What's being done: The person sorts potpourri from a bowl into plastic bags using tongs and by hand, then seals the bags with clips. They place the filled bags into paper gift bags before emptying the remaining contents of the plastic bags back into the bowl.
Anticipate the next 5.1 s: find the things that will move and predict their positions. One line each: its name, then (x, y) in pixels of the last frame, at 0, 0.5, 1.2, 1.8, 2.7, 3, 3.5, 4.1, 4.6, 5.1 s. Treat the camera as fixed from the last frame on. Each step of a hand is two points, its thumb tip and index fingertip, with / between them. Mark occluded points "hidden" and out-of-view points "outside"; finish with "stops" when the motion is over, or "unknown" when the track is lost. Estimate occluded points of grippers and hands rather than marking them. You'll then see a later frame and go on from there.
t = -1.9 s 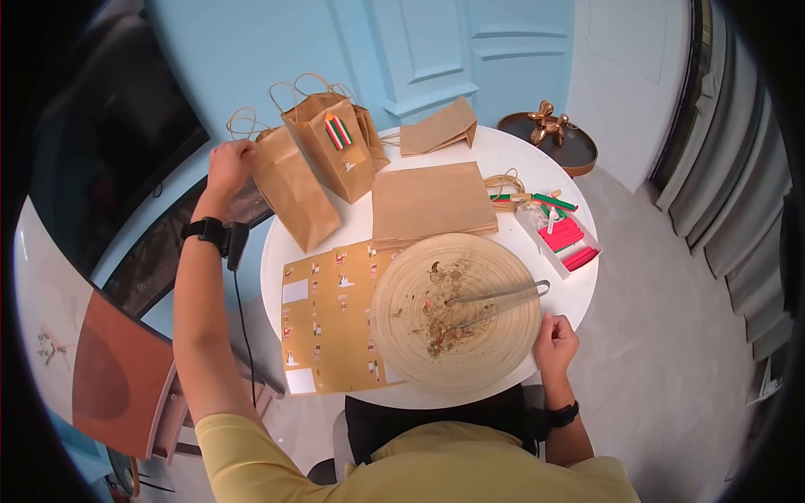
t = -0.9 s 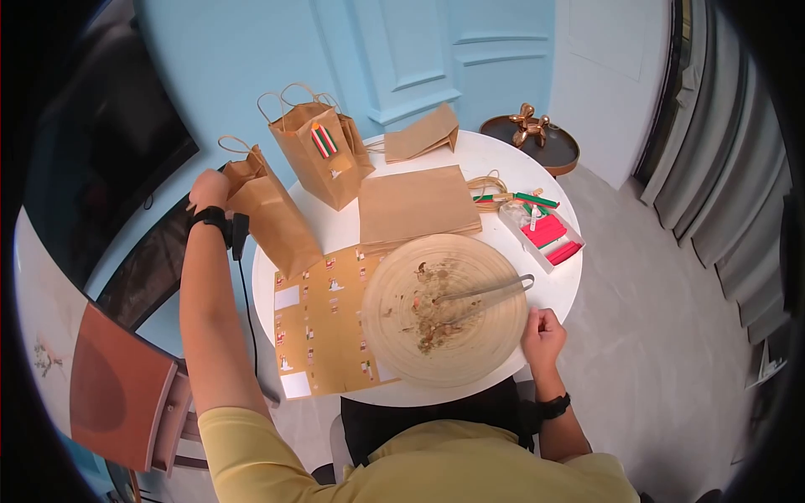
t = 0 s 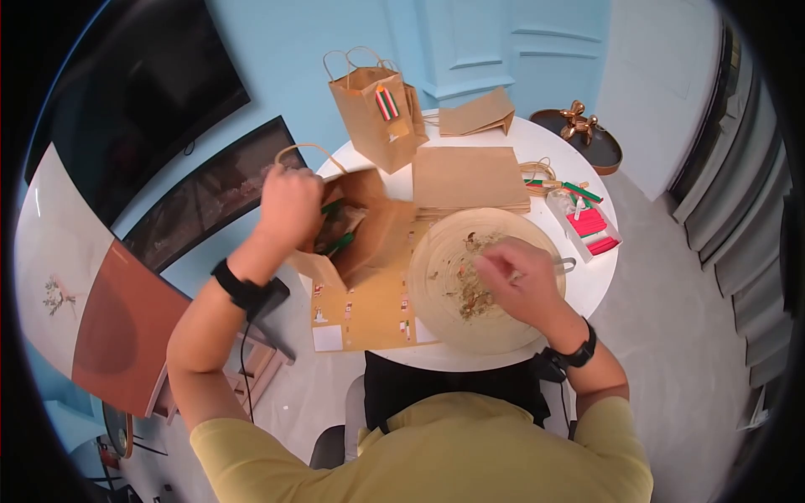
brown paper gift bag with green plaid tag: (352, 229) (327, 253) (345, 248) (349, 244) (405, 108) (438, 120) (447, 96) (439, 97) (449, 77) (414, 83)
plastic bag of colorful potpourri with green clip: hidden hidden hidden hidden hidden hidden (459, 174) (461, 185) (477, 169) (480, 192)
left hand: (308, 192)/(307, 192) (278, 183)/(280, 189) (278, 232)/(276, 240) (276, 242)/(277, 248) (353, 45)/(347, 48) (427, 51)/(422, 47) (434, 19)/(427, 18) (421, 13)/(410, 11) outside (366, 7)/(354, 9)
right hand: (482, 259)/(489, 261) (363, 273)/(361, 248) (363, 229)/(364, 242) (379, 228)/(375, 238) (474, 126)/(468, 132) (471, 154)/(468, 157) (492, 135)/(484, 138) (500, 126)/(490, 126) (521, 140)/(508, 128) (513, 174)/(513, 180)

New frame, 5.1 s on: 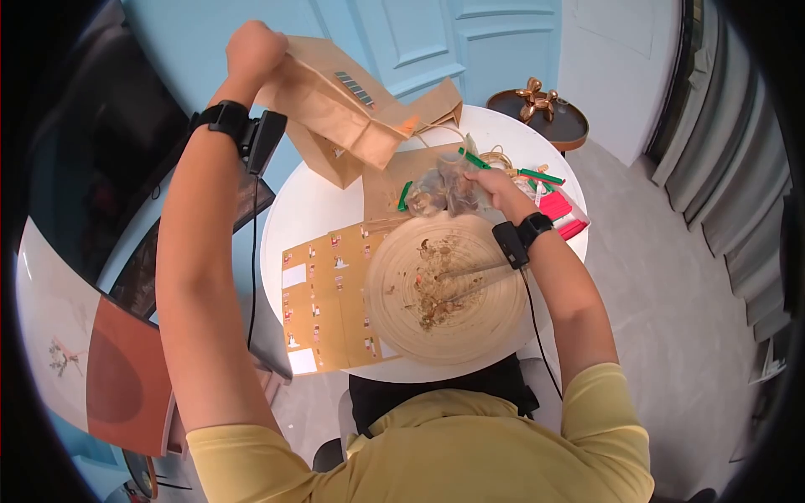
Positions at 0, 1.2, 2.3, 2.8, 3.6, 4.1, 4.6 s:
brown paper gift bag with green plaid tag: (337, 101) (308, 242) (277, 218) (284, 245) (263, 176) (287, 172) (283, 171)
plastic bag of colorful potpourri with green clip: (430, 195) (427, 198) (482, 175) (539, 200) (576, 204) (562, 211) (479, 202)
left hand: (275, 36)/(266, 40) (245, 259)/(241, 259) (246, 251)/(246, 242) (240, 282)/(238, 271) (236, 169)/(237, 171) (275, 168)/(268, 170) (294, 189)/(293, 192)
right hand: (461, 172)/(463, 177) (427, 218)/(425, 187) (501, 162)/(497, 145) (558, 195)/(551, 172) (598, 202)/(595, 175) (586, 209)/(583, 184) (497, 222)/(490, 187)

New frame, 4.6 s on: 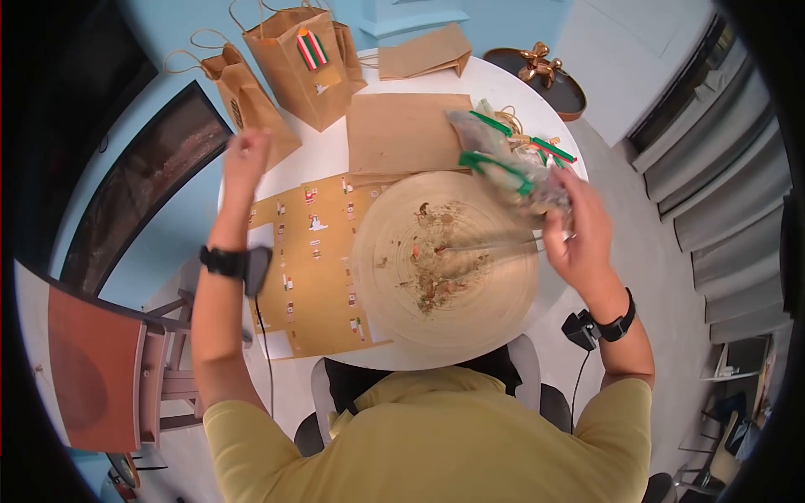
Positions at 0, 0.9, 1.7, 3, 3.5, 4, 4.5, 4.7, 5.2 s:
plastic bag of colorful potpourri with green clip: (522, 182) (276, 283) (269, 283) (283, 280) stops
plastic bag of dark potpourri with green clip: (479, 135) (482, 140) (359, 129) (325, 228) stops
stack of flat brown paper bags: (409, 133) (409, 133) (409, 133) (418, 131) (418, 127) (415, 118) (458, 145) (465, 167) (480, 169)
left hand: (266, 133)/(262, 135) (270, 286)/(254, 271) (265, 285)/(257, 269) (352, 137)/(354, 141) (350, 136)/(353, 138) (341, 129)/(343, 131) (367, 192)/(362, 187) (395, 227)/(385, 218) (390, 218)/(377, 215)
right hand: (550, 216)/(553, 174) (502, 143)/(508, 148) (390, 108)/(404, 118) (482, 129)/(487, 139) (479, 123)/(481, 124) (483, 114)/(479, 115) (541, 187)/(539, 180) (552, 228)/(555, 215) (567, 219)/(574, 198)

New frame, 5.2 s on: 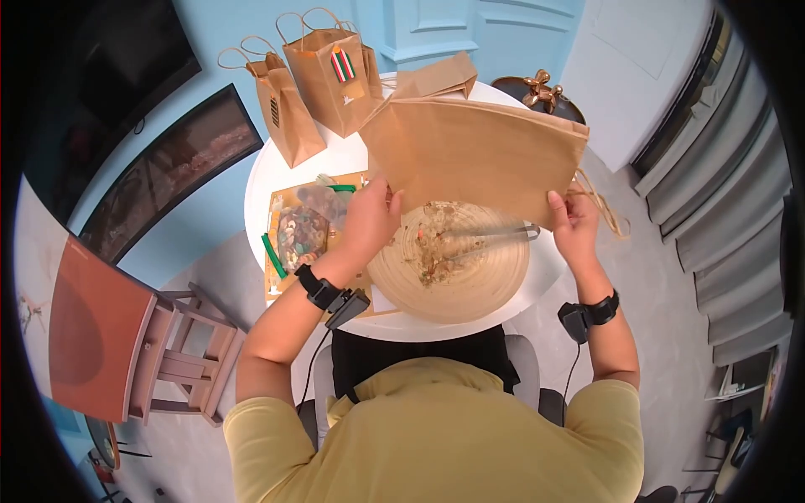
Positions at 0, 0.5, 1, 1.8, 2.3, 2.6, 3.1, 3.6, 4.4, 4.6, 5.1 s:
brown paper gift bag with striped tag: (331, 80) (331, 80) (331, 80) (331, 80) (331, 80) (331, 80) (331, 80) (335, 80) (325, 50) (318, 53) (275, 166)
plastic bag of colorful potpourri with green clip: (298, 239) (298, 239) (298, 239) (295, 237) (293, 235) (305, 181) (410, 114) (399, 140) stops
plastic bag of dark potpourri with green clip: (327, 201) (327, 201) (327, 201) (325, 198) (392, 92) (448, 125) (458, 134) stops
stack of flat brown paper bags: (473, 157) (441, 105) (422, 140) stops
left hand: (399, 192)/(389, 188) (380, 118)/(379, 121) (371, 156)/(358, 154) (283, 238)/(266, 248) (278, 231)/(280, 234) (286, 179)/(291, 178) (392, 104)/(392, 109) (348, 54)/(325, 46) outside outside (218, 104)/(215, 104)
right hand: (546, 193)/(551, 177) (501, 105)/(501, 109) (480, 151)/(489, 143) (325, 213)/(344, 204) (405, 106)/(418, 100) (451, 147)/(463, 135) (500, 183)/(506, 160) (525, 222)/(532, 200) (532, 260)/(536, 236) (520, 265)/(524, 241) (459, 287)/(455, 259)

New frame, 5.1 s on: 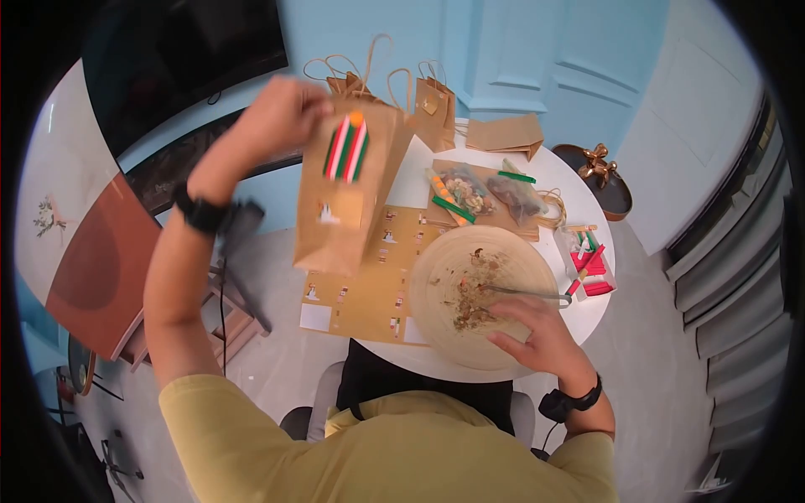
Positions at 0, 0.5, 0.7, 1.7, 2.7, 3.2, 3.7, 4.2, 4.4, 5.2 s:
brown paper gift bag with striped tag: (348, 182) (348, 219) (350, 217) (383, 237) (378, 263) (387, 240) (369, 165) (423, 97) (411, 101) (405, 116)
plastic bag of pale dried slices with green clip: hidden hidden hidden (395, 239) (386, 263) (517, 162) (517, 183) (509, 189) stops
plastic bag of yellow potpourri with red clip: hidden hidden hidden (373, 231) (365, 256) (503, 137) (514, 156) (508, 160) (508, 159) (520, 168)
left hand: (318, 110)/(314, 109) (291, 261)/(290, 252) (292, 253)/(294, 246) (333, 190)/(319, 186) (349, 212)/(337, 213) (342, 208)/(328, 213) (340, 108)/(320, 118) (391, 50)/(383, 63) (392, 54)/(389, 64) (404, 106)/(380, 118)
right hand: (495, 334)/(498, 309) (388, 228)/(385, 218) (372, 215)/(384, 213) (422, 312)/(426, 299) (427, 237)/(418, 231) (567, 156)/(560, 140) (527, 171)/(533, 168) (513, 183)/(526, 182) (513, 183)/(526, 185) (507, 183)/(531, 175)

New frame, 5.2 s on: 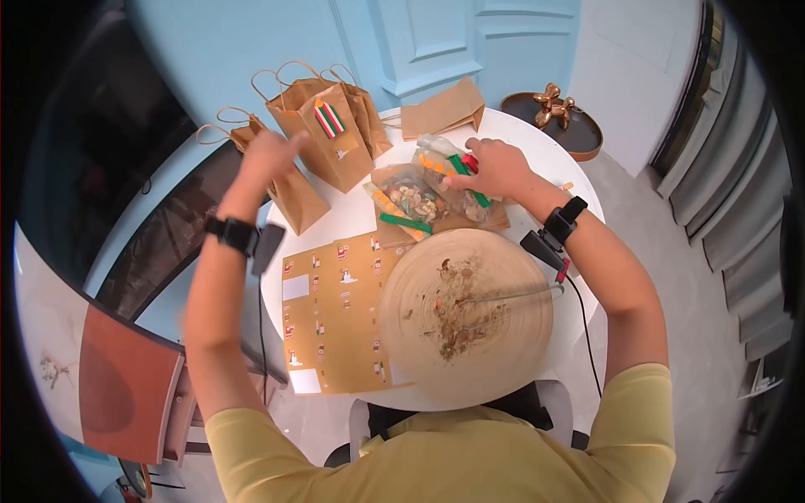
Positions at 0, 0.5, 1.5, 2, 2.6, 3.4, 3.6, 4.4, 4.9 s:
plastic bag of pale dried slices with green clip: (455, 180) (456, 188) (456, 188) (456, 188) (443, 193) (358, 351) (353, 349) stops
plastic bag of yellow potpourri with red clip: (460, 158) (472, 180) stops
metal tongs: (508, 299) (508, 299) (508, 299) (508, 299) (508, 299) (504, 302) (503, 303) (597, 294) (575, 309)
left hand: (307, 139)/(288, 161) (350, 318)/(347, 323) (383, 369)/(379, 369) (383, 367)/(379, 367) (381, 367)/(378, 367) (325, 370)/(348, 343) (322, 366)/(344, 339) stops
right hand: (450, 183)/(477, 160) (544, 291)/(561, 289) (548, 333)/(545, 354) (539, 278)/(549, 291) (461, 200)/(478, 192) (529, 314)/(531, 287) (535, 315)/(534, 292) (610, 321)/(616, 320) (583, 334)/(593, 328)

